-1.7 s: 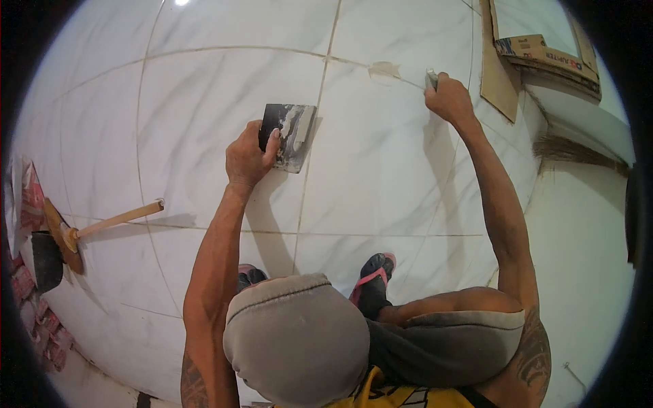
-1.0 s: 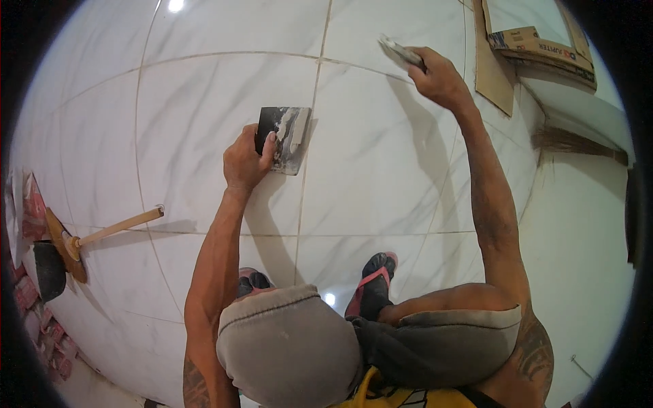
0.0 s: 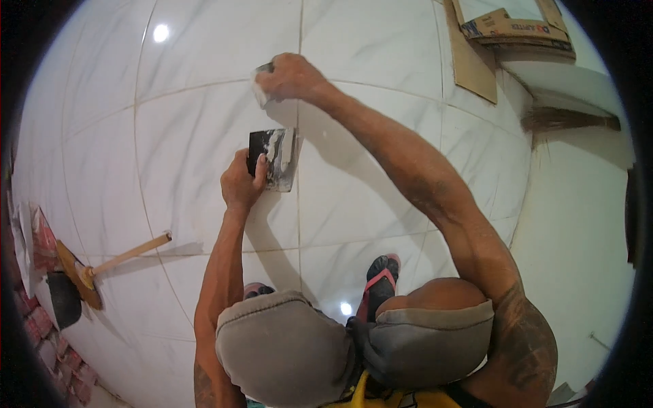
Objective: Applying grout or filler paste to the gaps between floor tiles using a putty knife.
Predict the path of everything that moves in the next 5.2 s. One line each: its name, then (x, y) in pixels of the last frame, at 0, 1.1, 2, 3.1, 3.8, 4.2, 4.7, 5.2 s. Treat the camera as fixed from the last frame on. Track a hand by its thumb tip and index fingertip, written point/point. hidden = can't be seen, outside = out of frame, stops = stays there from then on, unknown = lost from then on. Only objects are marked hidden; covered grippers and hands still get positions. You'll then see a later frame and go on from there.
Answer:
gray grout-covered putty knife: (263, 85) (352, 79) (427, 95) (403, 105) (408, 81) (398, 93) (384, 101) (329, 70)
right hand: (271, 78)/(285, 82) (356, 88)/(364, 87) (431, 107)/(434, 96) (418, 119)/(417, 104) (414, 99)/(410, 84) (405, 110)/(400, 94) (393, 115)/(388, 103) (359, 77)/(336, 72)

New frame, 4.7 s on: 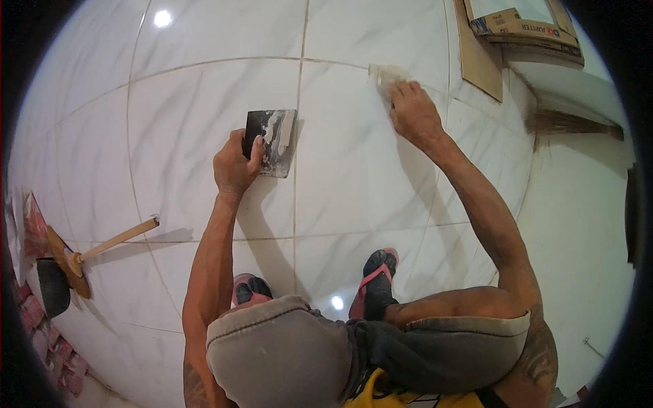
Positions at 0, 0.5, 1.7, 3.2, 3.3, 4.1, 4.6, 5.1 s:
wide black putty scraper: (271, 142) (272, 141) (266, 137) (80, 260) (69, 246) outside (266, 14) (267, 7)
gray grout-covered putty knife: (391, 88) (335, 52) (447, 116) (468, 129) (462, 128) (473, 108) (435, 21) (438, 12)
left hand: (263, 137)/(251, 133) (265, 136)/(253, 133) (258, 136)/(246, 132) (82, 286)/(76, 292) (63, 264)/(58, 270) outside outside/(249, 3) outside
right hand: (400, 103)/(395, 91) (366, 61)/(343, 55) (465, 131)/(456, 110) (481, 148)/(468, 134) (477, 145)/(464, 132) (490, 109)/(478, 106) (459, 25)/(446, 28) (455, 14)/(444, 18)

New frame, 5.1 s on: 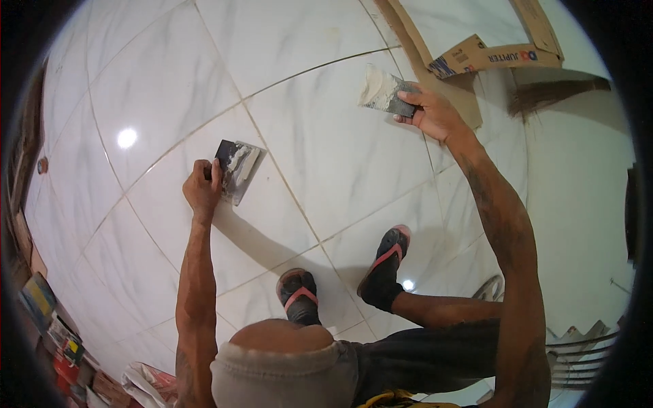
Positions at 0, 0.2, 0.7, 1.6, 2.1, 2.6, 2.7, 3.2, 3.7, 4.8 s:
gray grout-covered putty knife: (388, 92) (377, 86) (307, 77) (305, 79) (336, 91) (359, 59) (359, 66) (353, 49) (291, 86) (374, 56)
right hand: (407, 91)/(395, 89) (398, 86)/(385, 80) (332, 90)/(321, 67) (325, 97)/(304, 80) (365, 102)/(344, 81) (376, 85)/(359, 62) (375, 86)/(359, 65) (347, 57)/(358, 57) (301, 71)/(292, 76) (397, 75)/(379, 59)

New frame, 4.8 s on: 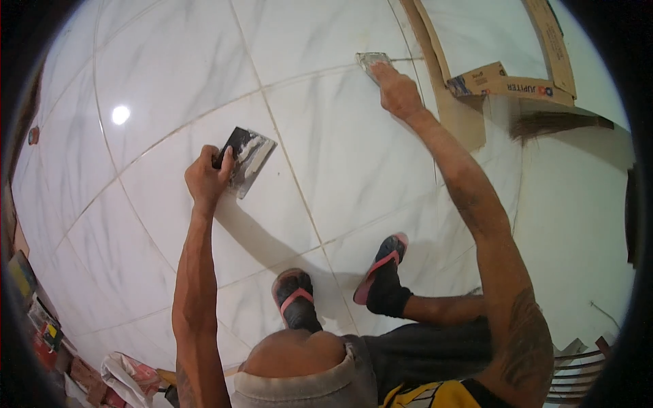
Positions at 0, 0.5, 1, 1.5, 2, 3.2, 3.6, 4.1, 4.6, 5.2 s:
gray grout-covered putty knife: (372, 65) (380, 56) (342, 79) (398, 75) (365, 57) (403, 48) (408, 64) (405, 55) (426, 70) (418, 62)
right hand: (392, 83)/(376, 68) (377, 63)/(383, 60) (354, 73)/(348, 70) (412, 88)/(400, 70) (369, 66)/(373, 61) (402, 57)/(411, 56) (411, 79)/(411, 66) (401, 58)/(408, 58) (424, 72)/(431, 71) (416, 71)/(425, 63)

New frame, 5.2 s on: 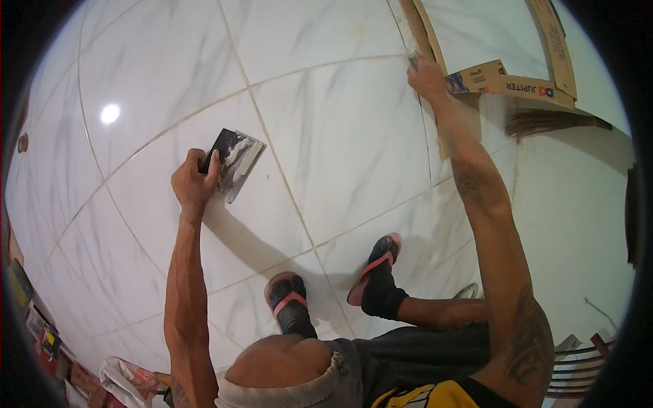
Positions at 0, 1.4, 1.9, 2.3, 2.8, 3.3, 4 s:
wide black putty scraper: (237, 161) (232, 164) (232, 163) (232, 170) (228, 148) (230, 151) (230, 154)
gray grout-covered putty knife: (413, 58) (338, 92) (385, 111) (358, 140) (399, 123) (402, 80) (420, 69)
left hand: (218, 153)/(205, 162) (216, 154)/(204, 162) (216, 153)/(204, 160) (219, 164)/(206, 156) (220, 148)/(220, 137) (212, 146)/(210, 140) (212, 147)/(212, 140)
right hand: (412, 67)/(420, 59) (349, 86)/(341, 87) (408, 105)/(392, 105) (385, 131)/(364, 126) (409, 121)/(406, 117) (395, 95)/(404, 86) (418, 80)/(422, 75)

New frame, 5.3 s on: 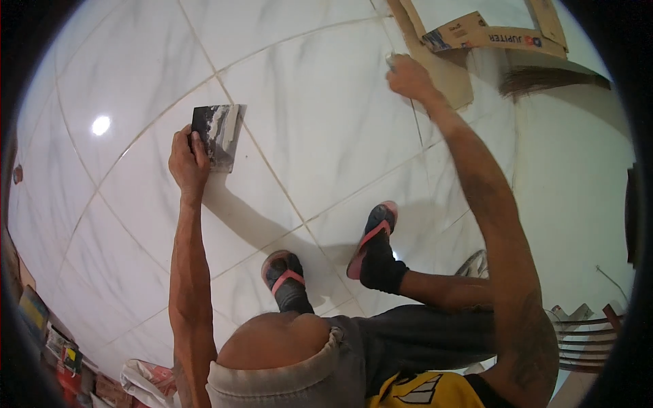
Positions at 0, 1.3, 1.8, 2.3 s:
gray grout-covered putty knife: (391, 61) (400, 54) (432, 122) (408, 121)
right hand: (396, 73)/(400, 69) (419, 62)/(417, 53) (444, 128)/(436, 114) (432, 126)/(411, 111)

